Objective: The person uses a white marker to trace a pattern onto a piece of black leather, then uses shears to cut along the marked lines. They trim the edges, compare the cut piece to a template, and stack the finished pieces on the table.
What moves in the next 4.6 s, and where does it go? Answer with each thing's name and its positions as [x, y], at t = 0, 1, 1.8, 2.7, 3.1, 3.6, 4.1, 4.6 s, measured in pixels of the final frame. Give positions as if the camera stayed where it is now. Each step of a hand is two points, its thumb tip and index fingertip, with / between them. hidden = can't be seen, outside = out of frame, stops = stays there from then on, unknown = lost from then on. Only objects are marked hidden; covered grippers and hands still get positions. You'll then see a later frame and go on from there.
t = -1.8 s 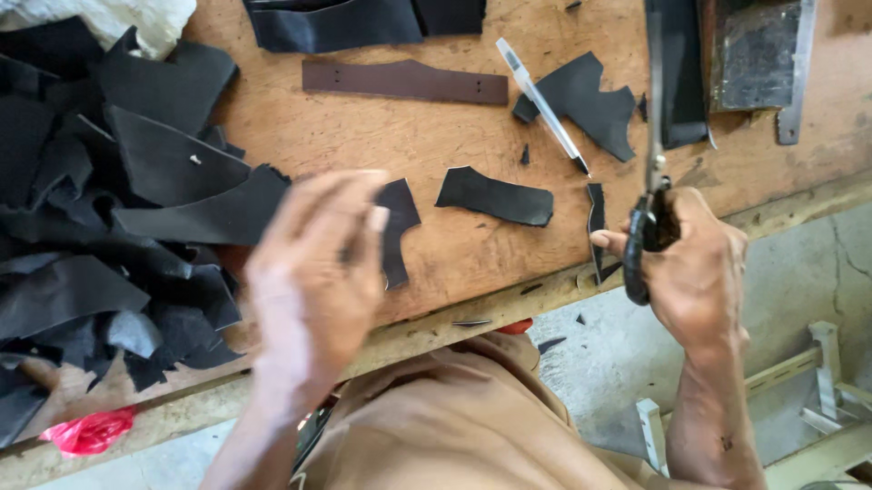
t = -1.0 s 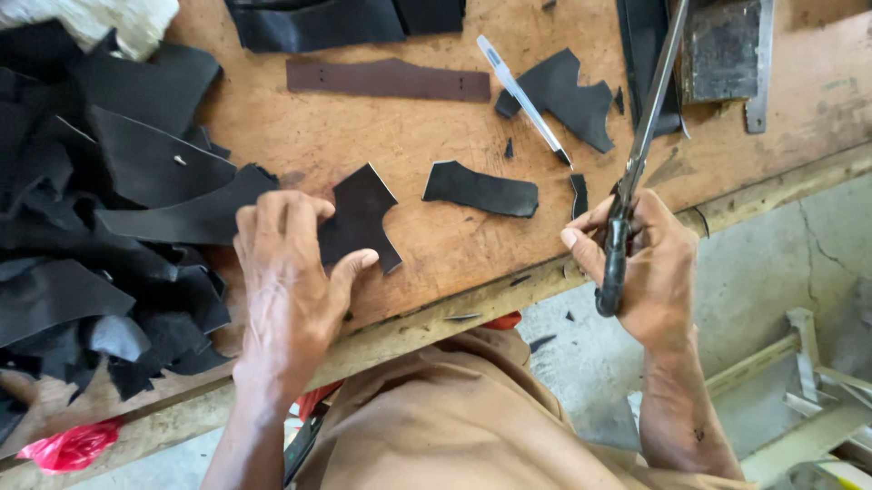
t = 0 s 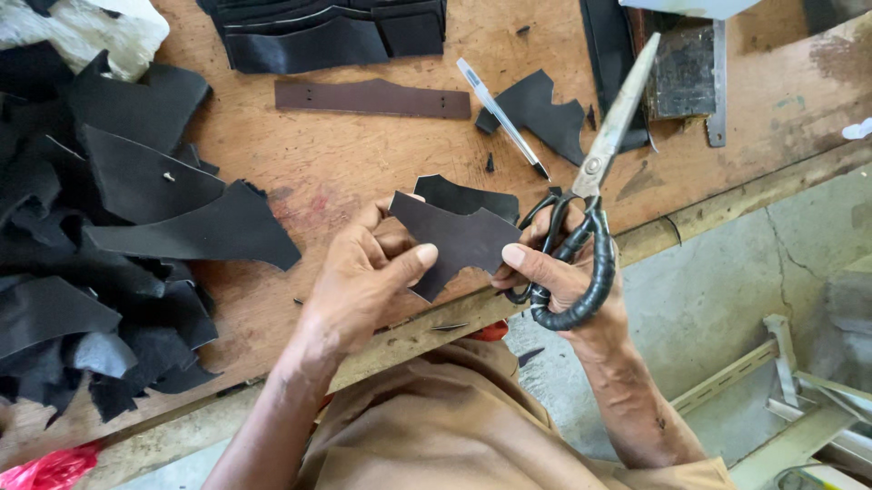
large black-handled shears: [589, 184] [604, 170] [608, 179] [601, 182] [574, 175] [598, 191] [671, 221] [679, 231]
dark brownish leather piece: [454, 241] [463, 248] [470, 260] [364, 236] [395, 250] [474, 270] [530, 239] [537, 234]
left hand: [429, 252]/[418, 205] [441, 272]/[433, 199] [443, 261]/[447, 223] [326, 243]/[325, 204] [348, 252]/[362, 218] [428, 249]/[454, 230] [514, 241]/[529, 230] [519, 237]/[501, 209]
right hand: [517, 251]/[536, 235] [544, 229]/[552, 214] [546, 236]/[555, 220] [538, 243]/[552, 229] [519, 241]/[531, 226] [545, 264]/[558, 252] [604, 271]/[606, 270] [594, 281]/[613, 273]

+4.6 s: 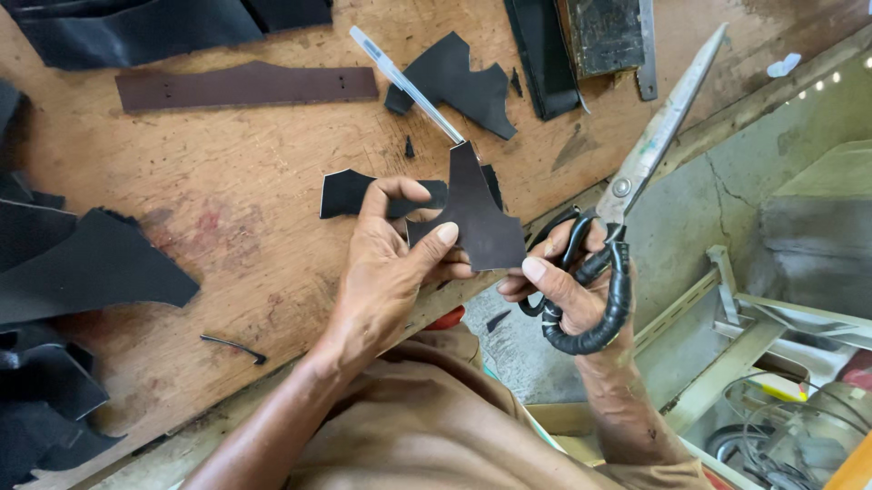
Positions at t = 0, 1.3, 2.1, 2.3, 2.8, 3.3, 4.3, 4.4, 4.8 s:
large black-handled shears: [616, 200] [615, 195] [515, 270] [474, 307] [458, 294] [452, 297] [455, 292] [457, 291] [478, 310]
dark brownish leather piece: [471, 220] [471, 210] [388, 171] [365, 161] [365, 168] [366, 173] [368, 173] [368, 173] [401, 180]
left hand: [450, 229]/[427, 199] [434, 213]/[437, 193] [396, 203]/[379, 146] [376, 201]/[353, 138] [382, 207]/[359, 146] [384, 212]/[364, 150] [386, 210]/[368, 152] [387, 208]/[368, 150] [406, 215]/[392, 154]
right hand: [536, 264]/[555, 251] [530, 258]/[546, 243] [498, 330]/[495, 328] [461, 373]/[465, 358] [450, 366]/[456, 355] [442, 360]/[455, 352] [445, 354]/[461, 352] [443, 355]/[464, 355] [480, 382]/[483, 381]

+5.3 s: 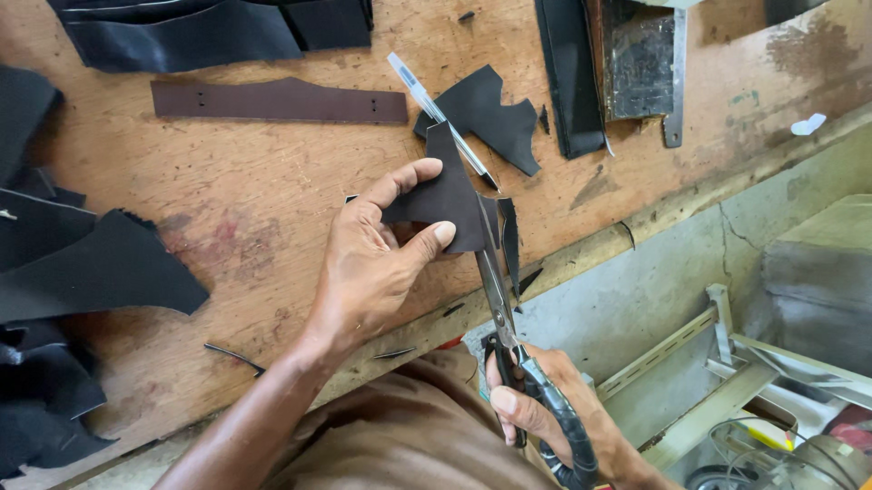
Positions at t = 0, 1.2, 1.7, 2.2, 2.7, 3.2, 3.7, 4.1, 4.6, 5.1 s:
large black-handled shears: [504, 327] [503, 321] [498, 315] [496, 314] [492, 313] [490, 301] [486, 303] [483, 303] [489, 299] [487, 292]
dark brownish leather piece: [446, 197] [443, 192] [440, 194] [439, 192] [442, 193] [447, 198] [443, 202] [442, 201] [457, 213] [465, 209]
left hand: [453, 230]/[441, 168] [453, 227]/[436, 163] [453, 229]/[434, 163] [450, 228]/[433, 165] [453, 231]/[435, 165] [457, 240]/[438, 173] [454, 240]/[437, 172] [455, 241]/[436, 172] [465, 255]/[449, 182] [473, 246]/[455, 197]
right hand: [498, 395]/[500, 398] [486, 380]/[499, 389] [483, 366]/[492, 372] [479, 366]/[491, 375] [475, 364]/[488, 378] [474, 348]/[484, 360] [467, 352]/[482, 367] [463, 352]/[479, 367] [462, 339]/[478, 349] [460, 327]/[478, 339]

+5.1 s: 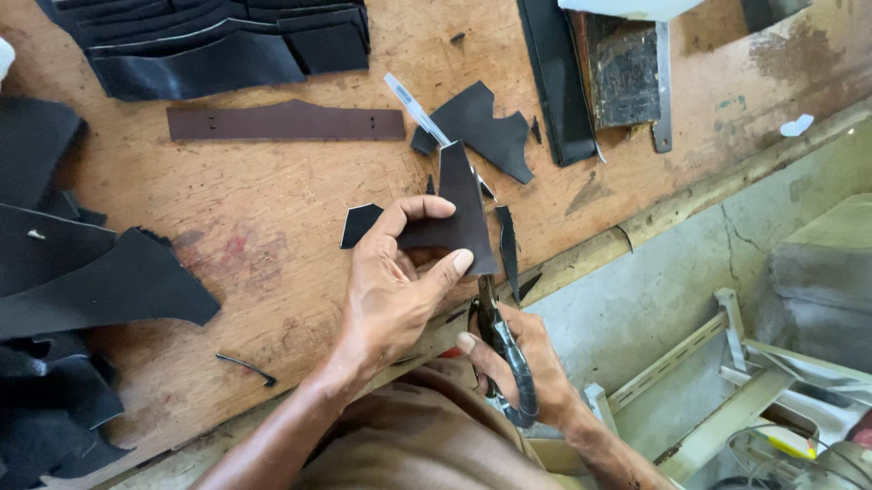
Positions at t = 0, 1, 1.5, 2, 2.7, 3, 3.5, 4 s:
large black-handled shears: [488, 302] [471, 332] [458, 348] [445, 350] [443, 353] [453, 368] [488, 360] [470, 329]
dark brownish leather piece: [461, 225] [373, 257] [365, 268] [365, 265] [368, 276] [387, 291] [394, 247] [410, 231]
left hand: [469, 259]/[450, 213] [370, 271]/[367, 220] [344, 264]/[356, 224] [371, 272]/[350, 232] [377, 282]/[357, 245] [400, 298]/[380, 265] [397, 275]/[401, 246] [392, 246]/[380, 216]
right hand: [463, 338]/[481, 349] [477, 398]/[495, 407] [469, 414]/[490, 431] [435, 415]/[460, 401] [431, 403]/[454, 401] [440, 415]/[461, 425] [472, 432]/[473, 408] [455, 394]/[464, 395]

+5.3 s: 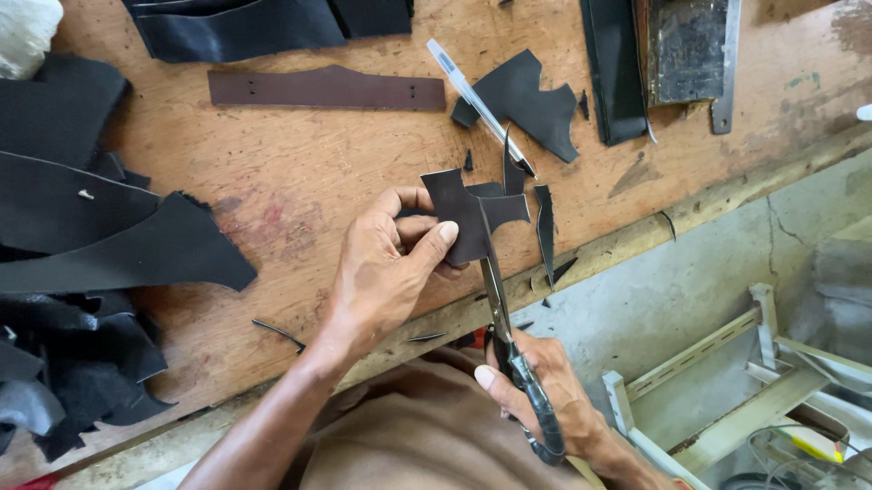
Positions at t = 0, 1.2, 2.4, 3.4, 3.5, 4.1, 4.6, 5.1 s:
large black-handled shears: [500, 321] [613, 250] [556, 302] [521, 312] [522, 311] [540, 313] [532, 313] [613, 152]
dark brownish leather piece: [459, 215] [496, 276] [300, 193] stops
short black leather strip: [485, 191] [485, 191] [475, 204] [511, 234] [512, 233] [538, 259] [529, 265] [438, 190]
left hand: [453, 226]/[446, 207] [489, 290]/[493, 269] [472, 233]/[470, 184] [498, 255]/[498, 193] [500, 256]/[500, 195] [524, 285]/[533, 227] [523, 288]/[530, 230] [408, 210]/[430, 159]
right hand: [479, 370]/[502, 378] [571, 296]/[606, 296] [523, 369]/[521, 339] [496, 353]/[489, 315] [496, 350]/[486, 323] [507, 342]/[503, 322] [504, 347]/[495, 336] [592, 217]/[628, 201]

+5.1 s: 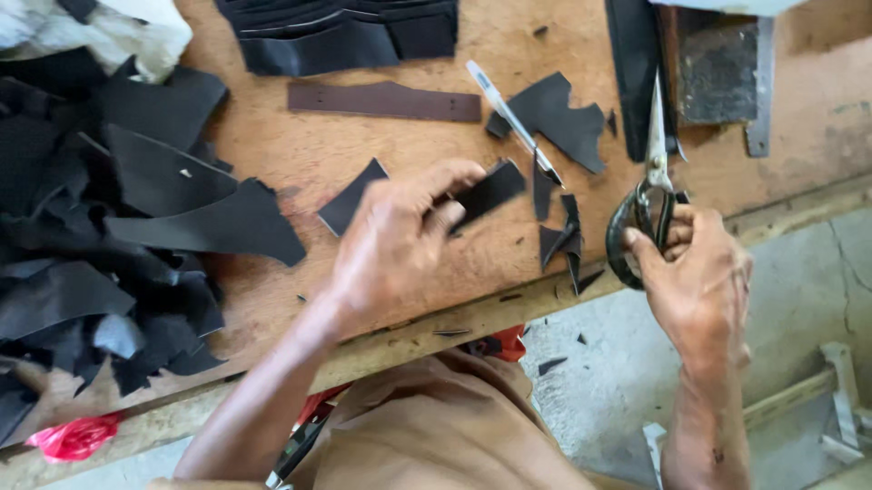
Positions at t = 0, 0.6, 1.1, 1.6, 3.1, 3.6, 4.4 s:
large black-handled shears: [657, 177] [665, 151] stops
dark brownish leather piece: [350, 197] [362, 188] [344, 215] [349, 217] [371, 215] [383, 189] [384, 196]
short black leather strip: [484, 195] [403, 196] [423, 197] [421, 190] [455, 186] stops
white marker pen: [514, 122] [514, 122] [514, 122] [514, 122] [550, 127] [589, 129] [589, 129]
long reddish-brown template: [384, 99] [384, 99] [384, 99] [384, 99] [384, 99] [403, 76] [409, 128]
curved black leather cutout: [320, 52] [320, 52] [320, 52] [320, 52] [320, 52] [320, 52] outside
left hand: [456, 211]/[479, 166] [351, 224]/[353, 180] [354, 278]/[358, 208] [366, 286]/[365, 208] [418, 259]/[398, 207] [390, 202]/[375, 170] [378, 204]/[384, 192]
right hand: [633, 236]/[670, 223] [430, 236]/[406, 184] [412, 220]/[396, 186] [397, 217]/[382, 185] [560, 153]/[564, 120] [470, 106]/[481, 74] [423, 50]/outside

